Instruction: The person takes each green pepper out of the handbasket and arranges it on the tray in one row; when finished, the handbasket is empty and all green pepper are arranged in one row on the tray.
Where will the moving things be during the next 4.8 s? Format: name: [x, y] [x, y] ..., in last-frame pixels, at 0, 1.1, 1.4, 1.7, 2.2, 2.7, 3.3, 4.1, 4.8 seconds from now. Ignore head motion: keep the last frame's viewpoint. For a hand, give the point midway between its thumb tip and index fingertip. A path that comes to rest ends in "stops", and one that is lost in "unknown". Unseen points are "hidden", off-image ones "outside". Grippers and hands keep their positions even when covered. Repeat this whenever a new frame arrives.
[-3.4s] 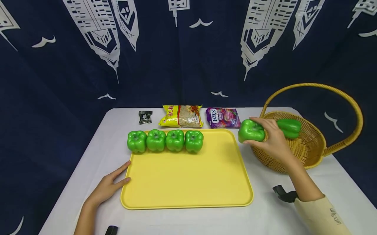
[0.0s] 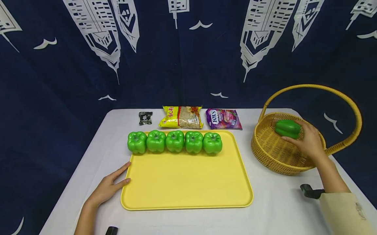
green bell pepper: [288, 129] [285, 132] [281, 134] [280, 137] [280, 137] [281, 137] [278, 135] [240, 140] [232, 144]
right hand: [294, 128] [292, 130] [289, 133] [287, 135] [286, 136] [290, 136] [280, 133] [242, 139] [234, 142]

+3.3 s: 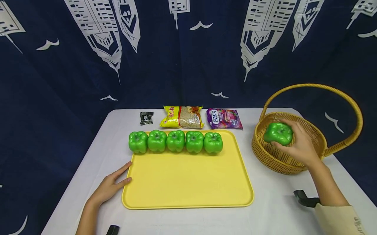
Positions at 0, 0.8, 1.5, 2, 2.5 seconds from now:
green bell pepper: [279, 134] [241, 140] [233, 143] stops
right hand: [281, 132] [242, 139] [234, 141] stops

